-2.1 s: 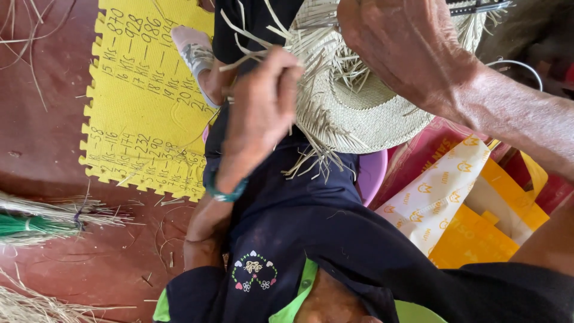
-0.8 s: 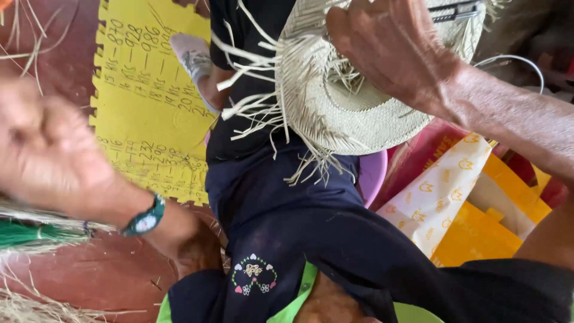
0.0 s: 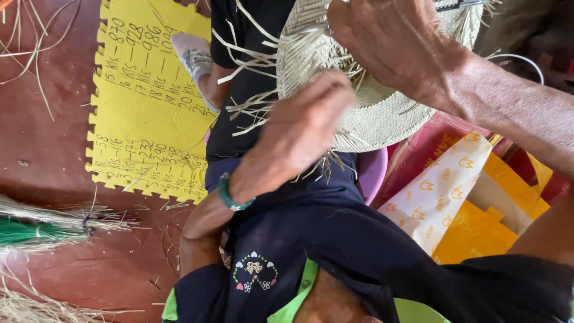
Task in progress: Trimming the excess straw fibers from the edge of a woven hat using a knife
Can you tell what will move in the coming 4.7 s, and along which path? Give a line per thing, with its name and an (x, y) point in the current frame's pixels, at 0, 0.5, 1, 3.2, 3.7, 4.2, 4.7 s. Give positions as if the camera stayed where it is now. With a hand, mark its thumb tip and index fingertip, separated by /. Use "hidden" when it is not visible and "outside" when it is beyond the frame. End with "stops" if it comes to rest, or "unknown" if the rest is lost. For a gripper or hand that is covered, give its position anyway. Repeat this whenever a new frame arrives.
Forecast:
left hand: (345, 98)/(343, 94) (282, 51)/(272, 53) (289, 70)/(293, 58) (306, 54)/(290, 27) (296, 53)/(287, 26) (285, 58)/(288, 51) (287, 58)/(287, 51)
right hand: (357, 17)/(354, 11) (363, 5)/(357, 5) unknown

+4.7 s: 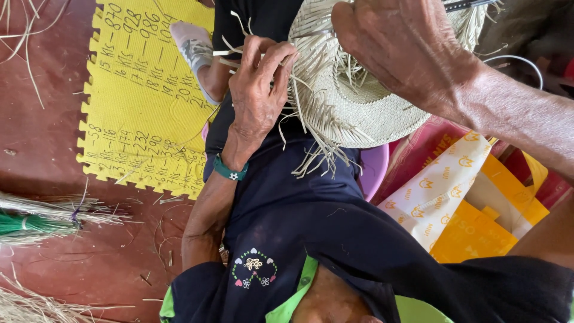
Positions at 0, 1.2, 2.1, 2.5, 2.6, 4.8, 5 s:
woven straw hat: (370, 81) (367, 85) (383, 82) (375, 86) (376, 85) (366, 77) (365, 78)
left hand: (293, 56)/(293, 50) (277, 50)/(267, 55) (376, 100)/(401, 69) outside/(450, 315) outside/(461, 304) (298, 57)/(297, 66) (310, 75)/(292, 63)
right hand: (372, 9)/(375, 22) (362, 28)/(367, 33) (372, 19)/(376, 16) (369, 21)/(375, 20) (369, 15)/(374, 19) unknown

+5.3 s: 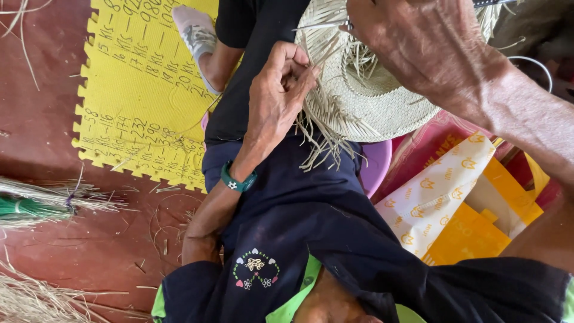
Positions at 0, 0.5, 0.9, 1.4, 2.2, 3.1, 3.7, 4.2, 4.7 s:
woven straw hat: (375, 74) (374, 71) (372, 69) (374, 70) (378, 69) (377, 71) (377, 73) (385, 73) (393, 73)
black-handled knife: hidden (339, 28) (336, 28) (333, 39) (338, 35) (338, 37) (339, 42) (348, 38) (347, 36)
short straw fiber strip: hidden hidden hidden hidden hidden hidden (284, 83) (278, 121) hidden
left hand: (319, 74)/(306, 67) (315, 77)/(307, 76) (312, 83)/(305, 81) (318, 85)/(316, 79) (312, 89)/(305, 95) (311, 88)/(305, 101) (276, 87)/(277, 98) (271, 166)/(272, 166) (406, 153)/(394, 130)

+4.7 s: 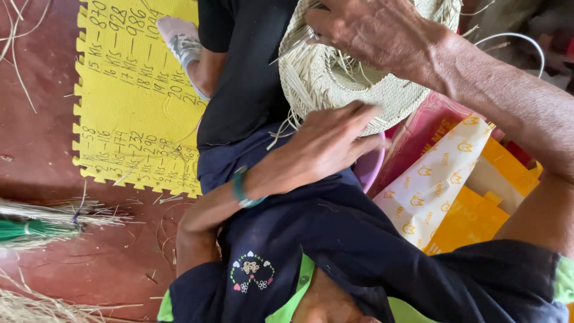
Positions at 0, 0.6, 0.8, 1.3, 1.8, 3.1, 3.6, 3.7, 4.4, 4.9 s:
woven straw hat: (363, 65) (361, 64) (360, 61) (334, 92) (347, 39) (399, 65) (414, 64) (417, 65) (415, 78) (404, 80)
black-handled knife: (312, 34) (310, 32) (309, 26) outside (436, 47) outside outside outside outside (551, 113)
left hand: (384, 144)/(371, 122) (300, 115)/(304, 107) (298, 111)/(299, 103) (245, 45)/(234, 51) outside outside outside outside outside outside
right hand: (316, 39)/(328, 26) (307, 41)/(331, 25) (305, 37)/(325, 19) outside (424, 57)/(398, 39) outside/(496, 172) outside outside (573, 66)/(567, 34) (521, 135)/(565, 91)

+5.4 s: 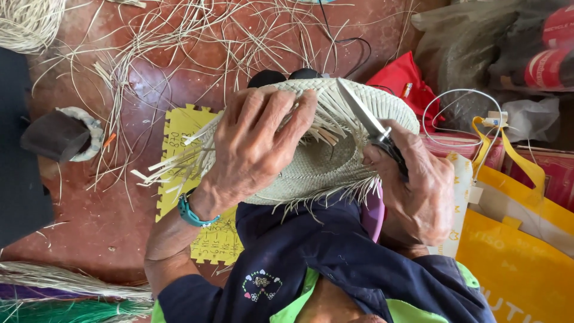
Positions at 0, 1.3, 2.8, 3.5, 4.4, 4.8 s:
woven straw hat: (314, 142) (315, 141) (305, 133) (312, 138) stops
black-handled knife: (378, 133) (351, 122) (351, 114) (359, 130) (342, 140) (339, 140)
left hand: (302, 105)/(312, 93) (302, 112)/(313, 109) (303, 167)/(305, 163) (317, 97)/(311, 69) (308, 134)/(311, 129) (313, 140)/(310, 136)
right hand: (368, 153)/(384, 122) (364, 147)/(357, 111) (350, 138)/(355, 100) (356, 150)/(363, 114) (353, 164)/(349, 135) (350, 167)/(344, 135)

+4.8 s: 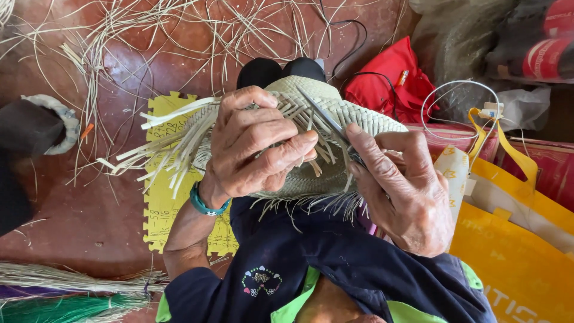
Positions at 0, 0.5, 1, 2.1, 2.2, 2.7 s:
woven straw hat: (314, 142) (308, 142) (302, 127) (300, 136) stops
black-handled knife: (343, 139) (342, 139) (330, 127) (365, 135) (374, 133) (354, 138)
left hand: (316, 139)/(314, 137) (317, 139)/(312, 145) (342, 173)/(335, 180) (280, 93)/(277, 78) (268, 88)/(278, 85) (285, 109)/(292, 113)
right hand: (355, 167)/(351, 134) (350, 165)/(346, 135) (342, 164)/(333, 123) (363, 166)/(376, 123) (366, 168)/(382, 124) (361, 169)/(370, 127)

